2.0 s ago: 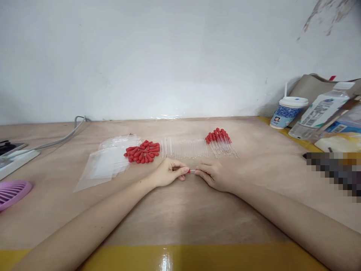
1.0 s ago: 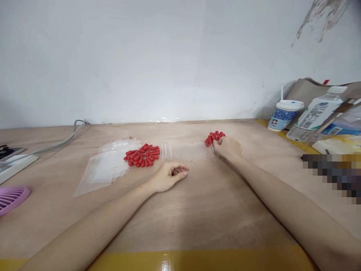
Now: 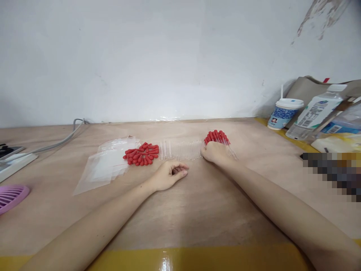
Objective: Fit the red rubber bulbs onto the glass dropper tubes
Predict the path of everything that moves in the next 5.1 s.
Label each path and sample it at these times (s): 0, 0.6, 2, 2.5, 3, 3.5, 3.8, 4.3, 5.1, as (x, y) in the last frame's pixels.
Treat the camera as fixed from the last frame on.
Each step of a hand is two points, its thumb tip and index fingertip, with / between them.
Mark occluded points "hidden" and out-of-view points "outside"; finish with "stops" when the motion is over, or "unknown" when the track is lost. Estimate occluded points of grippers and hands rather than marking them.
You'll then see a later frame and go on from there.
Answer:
glass dropper tube: (203, 148) (200, 152) (204, 156) (198, 162) (198, 162) (197, 168) (197, 172) (197, 168) (198, 171)
red rubber bulb: hidden hidden (153, 140) (185, 163) (185, 164) (185, 168) (187, 173) (185, 168) (185, 171)
left hand: (188, 173)/(190, 170) (167, 156)/(169, 153) (152, 141)/(147, 145) (184, 166)/(186, 165) (187, 167)/(187, 166) (189, 170)/(190, 170) (190, 174)/(193, 176) (189, 171)/(189, 169) (190, 175)/(190, 173)

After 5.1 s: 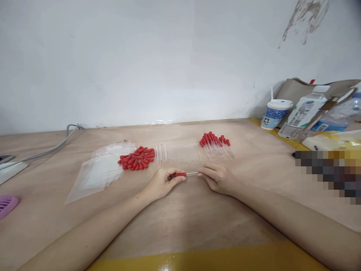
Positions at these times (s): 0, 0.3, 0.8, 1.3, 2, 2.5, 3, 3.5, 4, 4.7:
glass dropper tube: (193, 174) (193, 175) (191, 176) (210, 150) (227, 148) (228, 148) hidden hidden hidden hidden
red rubber bulb: (180, 175) (180, 176) (179, 177) (204, 142) (225, 140) (227, 140) hidden hidden hidden hidden
glass dropper tube: hidden hidden hidden hidden hidden hidden (199, 148) (198, 143) (193, 167) (195, 168)
left hand: (185, 178)/(186, 176) (186, 180)/(187, 177) (184, 180)/(186, 176) (182, 174)/(183, 164) (182, 176)/(183, 176) (182, 176)/(183, 176) (184, 178)/(176, 183) (182, 177)/(181, 181) (151, 143)/(147, 147) (142, 141)/(140, 141)
right hand: (201, 175)/(198, 176) (199, 175)/(199, 179) (192, 174)/(199, 184) (209, 154)/(210, 161) (223, 143)/(226, 151) (225, 142)/(229, 148) (201, 151)/(203, 154) (200, 147)/(202, 151) (202, 170)/(198, 170) (202, 169)/(199, 171)

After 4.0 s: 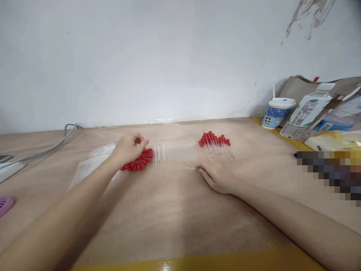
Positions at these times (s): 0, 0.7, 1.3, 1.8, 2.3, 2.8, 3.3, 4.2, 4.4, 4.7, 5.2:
glass dropper tube: (192, 168) (194, 168) (192, 168) (192, 173) (192, 172) (193, 172) (192, 172) (191, 175) (192, 174) (212, 150) (227, 145)
red rubber bulb: hidden (136, 135) (180, 168) (180, 172) (180, 174) (179, 173) (179, 173) (179, 176) (180, 175) (204, 141) (223, 138)
left hand: (149, 143)/(145, 147) (140, 141)/(139, 141) (182, 170)/(184, 170) (184, 175)/(187, 176) (184, 176)/(187, 175) (183, 176)/(186, 174) (184, 176)/(185, 176) (185, 179)/(187, 179) (184, 178)/(187, 174) (181, 175)/(183, 172) (181, 175)/(183, 174)
right hand: (202, 171)/(197, 171) (201, 170)/(199, 172) (200, 169)/(198, 171) (198, 173)/(196, 177) (197, 172)/(194, 173) (201, 171)/(198, 173) (200, 172)/(198, 174) (194, 174)/(197, 180) (196, 175)/(198, 178) (216, 152)/(215, 155) (222, 141)/(227, 147)

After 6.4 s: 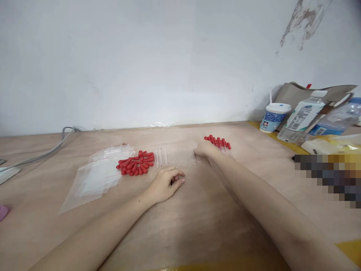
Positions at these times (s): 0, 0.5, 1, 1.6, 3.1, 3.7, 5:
glass dropper tube: (196, 154) (199, 155) (202, 166) (199, 168) (189, 177) (190, 174) (188, 180)
red rubber bulb: hidden hidden (141, 148) (169, 165) (180, 178) (177, 175) (178, 181)
left hand: (183, 179)/(186, 177) (178, 170)/(174, 174) (145, 151)/(141, 151) (168, 165)/(171, 164) (183, 180)/(187, 180) (182, 177)/(183, 174) (183, 183)/(184, 180)
right hand: (197, 152)/(198, 150) (200, 160)/(201, 162) (208, 169)/(204, 169) (205, 172)/(203, 174) (194, 177)/(196, 182) (198, 175)/(197, 176) (191, 178)/(194, 186)

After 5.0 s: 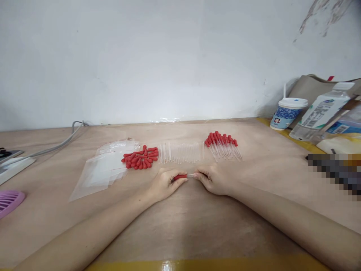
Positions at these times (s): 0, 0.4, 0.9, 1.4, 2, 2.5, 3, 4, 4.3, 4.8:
glass dropper tube: (192, 175) (195, 171) (236, 135) (234, 145) hidden hidden hidden hidden hidden hidden
red rubber bulb: (181, 177) (182, 169) (229, 129) (229, 137) hidden hidden hidden hidden hidden hidden
glass dropper tube: hidden hidden hidden hidden hidden (199, 151) (195, 159) (197, 162) (195, 165) (191, 170)
red rubber bulb: hidden hidden hidden hidden hidden hidden hidden (172, 158) (179, 169) (179, 170)
left hand: (186, 178)/(188, 176) (185, 172)/(186, 161) (188, 179)/(180, 184) (188, 180)/(184, 183) (187, 181)/(179, 183) (187, 180)/(181, 182) (158, 144)/(153, 143) (176, 159)/(172, 159) (184, 171)/(177, 170) (185, 174)/(183, 171)
right hand: (194, 174)/(198, 182) (199, 171)/(202, 177) (236, 134)/(236, 141) (228, 139)/(230, 146) (221, 133)/(225, 142) (200, 151)/(200, 150) (205, 163)/(198, 160) (202, 164)/(198, 163) (200, 168)/(196, 166) (197, 172)/(191, 170)

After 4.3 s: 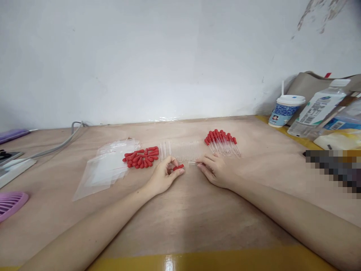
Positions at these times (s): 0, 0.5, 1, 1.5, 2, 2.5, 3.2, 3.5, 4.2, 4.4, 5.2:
glass dropper tube: (195, 163) (191, 168) (191, 169) (192, 167) (191, 169) (190, 171) (218, 132) (233, 140) (236, 147) (236, 147) hidden
red rubber bulb: (179, 167) (179, 168) (181, 170) (180, 169) (179, 171) (180, 172) (212, 120) (228, 130) (233, 139) (234, 140) hidden
left hand: (184, 169)/(177, 168) (185, 172)/(184, 169) (186, 173)/(187, 172) (185, 171)/(186, 168) (186, 174)/(187, 170) (186, 175)/(188, 170) (181, 170)/(183, 160) (182, 170)/(184, 167) stops
right hand: (200, 165)/(196, 164) (197, 170)/(191, 168) (195, 168)/(189, 171) (200, 166)/(196, 167) (196, 169)/(195, 172) (193, 169)/(197, 177) (221, 135)/(217, 136) (233, 137)/(234, 141) (231, 142)/(233, 143) (230, 142)/(231, 142) (202, 145)/(205, 151)

